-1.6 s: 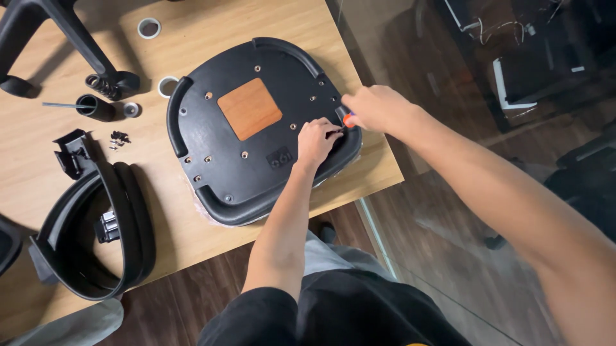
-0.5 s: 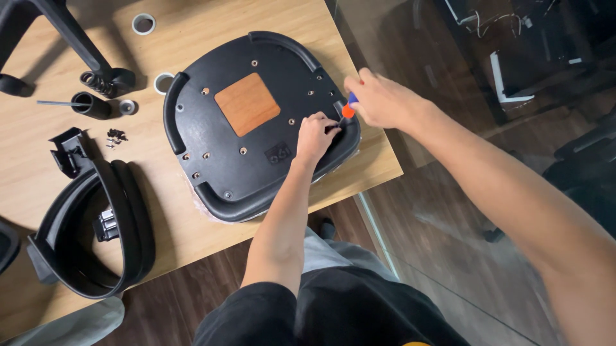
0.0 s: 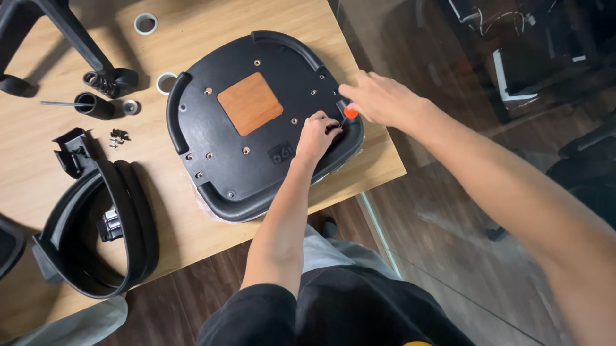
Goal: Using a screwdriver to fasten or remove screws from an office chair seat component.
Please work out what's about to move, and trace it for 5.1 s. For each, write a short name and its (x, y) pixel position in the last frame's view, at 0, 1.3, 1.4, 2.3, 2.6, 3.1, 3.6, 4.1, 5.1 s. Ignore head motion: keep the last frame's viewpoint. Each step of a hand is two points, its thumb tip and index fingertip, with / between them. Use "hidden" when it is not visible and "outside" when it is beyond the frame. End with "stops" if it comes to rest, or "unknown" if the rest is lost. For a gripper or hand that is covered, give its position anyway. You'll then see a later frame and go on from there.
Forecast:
right hand: (350, 108)/(350, 94) (343, 98)/(357, 82) (349, 91)/(369, 90) (352, 103)/(371, 103) (348, 114)/(348, 97) (342, 98)/(362, 96) (355, 115)/(348, 100) (358, 96)/(374, 94) (356, 98)/(372, 94)

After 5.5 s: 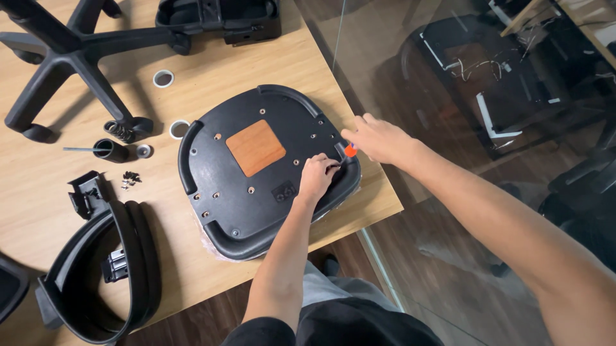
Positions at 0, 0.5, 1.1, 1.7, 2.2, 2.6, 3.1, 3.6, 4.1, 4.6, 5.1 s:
right hand: (361, 147)/(352, 135) (338, 136)/(353, 136) (358, 149)/(342, 144) (340, 138)/(355, 132) (364, 151)/(342, 142) (347, 145)/(364, 144) (353, 153)/(347, 149) (356, 144)/(369, 140) (370, 157)/(348, 144) (356, 141)/(369, 140) (357, 155)/(349, 151)

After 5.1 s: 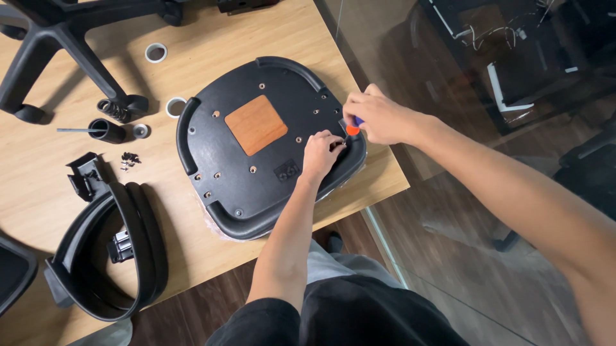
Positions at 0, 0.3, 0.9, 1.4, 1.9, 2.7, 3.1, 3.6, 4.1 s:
orange and blue screwdriver: (352, 129) (354, 124) (356, 124) (357, 128) (351, 125) (345, 125) (327, 126) (214, 154) (151, 174)
small metal screw: hidden (344, 145) (344, 145) (344, 145) (345, 145) (341, 139) (317, 139) (206, 166) (134, 179)
left hand: (344, 147)/(342, 143) (344, 147)/(342, 143) (343, 147)/(342, 143) (343, 148)/(341, 144) (343, 148)/(343, 144) (344, 146)/(340, 138) (320, 145)/(316, 142) (210, 167)/(205, 165) (136, 178)/(135, 173)
right hand: (363, 129)/(354, 124) (348, 132)/(350, 102) (360, 119)/(355, 109) (351, 113)/(365, 101) (361, 121)/(346, 109) (357, 121)/(345, 112) (339, 120)/(333, 109) (229, 153)/(224, 140) (171, 179)/(167, 166)

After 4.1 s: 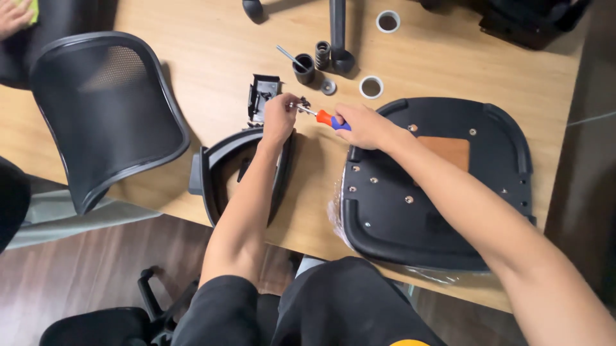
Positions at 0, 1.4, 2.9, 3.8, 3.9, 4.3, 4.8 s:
orange and blue screwdriver: (325, 118) (330, 104) (365, 172) (376, 191) (376, 191) hidden hidden
left hand: (295, 105)/(298, 100) (302, 100)/(301, 99) (357, 173)/(360, 169) (366, 195)/(372, 191) (369, 195)/(373, 191) (373, 199)/(375, 194) (370, 203)/(375, 200)
right hand: (337, 133)/(342, 121) (341, 114)/(346, 102) (363, 165)/(370, 148) (369, 184)/(382, 170) (368, 185)/(381, 170) (368, 184)/(385, 181) (366, 192)/(381, 191)

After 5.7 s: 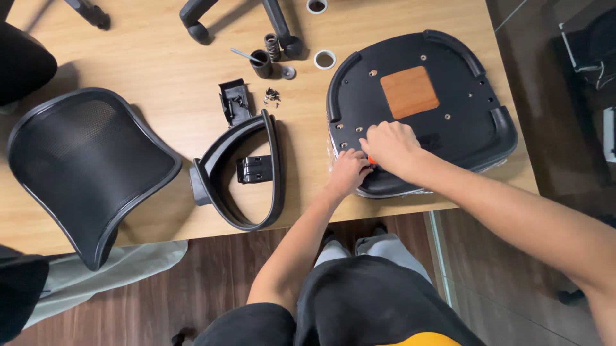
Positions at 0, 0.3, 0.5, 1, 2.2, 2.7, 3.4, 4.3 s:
right hand: (362, 143)/(379, 142) (361, 151)/(379, 150) (358, 153)/(376, 147) (361, 144)/(380, 137) (371, 159)/(376, 149) (373, 147)/(399, 150) (374, 174)/(393, 159) (359, 159)/(388, 152)

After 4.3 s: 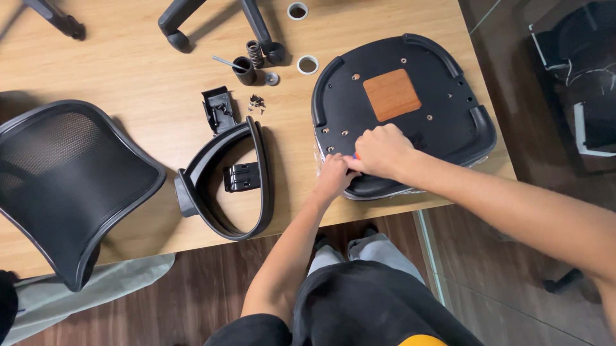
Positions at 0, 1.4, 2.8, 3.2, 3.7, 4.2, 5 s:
orange and blue screwdriver: (356, 158) (355, 164) (355, 164) (358, 158) (356, 164) (360, 160) (375, 158)
left hand: (357, 175)/(350, 169) (358, 175)/(360, 163) (357, 176)/(351, 170) (358, 176)/(352, 170) (353, 182)/(336, 149) (351, 171)/(334, 141) (350, 170)/(313, 141)
right hand: (346, 163)/(374, 155) (340, 163)/(362, 148) (359, 169)/(350, 153) (352, 155)/(364, 140) (364, 164)/(353, 154) (357, 158)/(367, 147) (378, 153)/(397, 148)

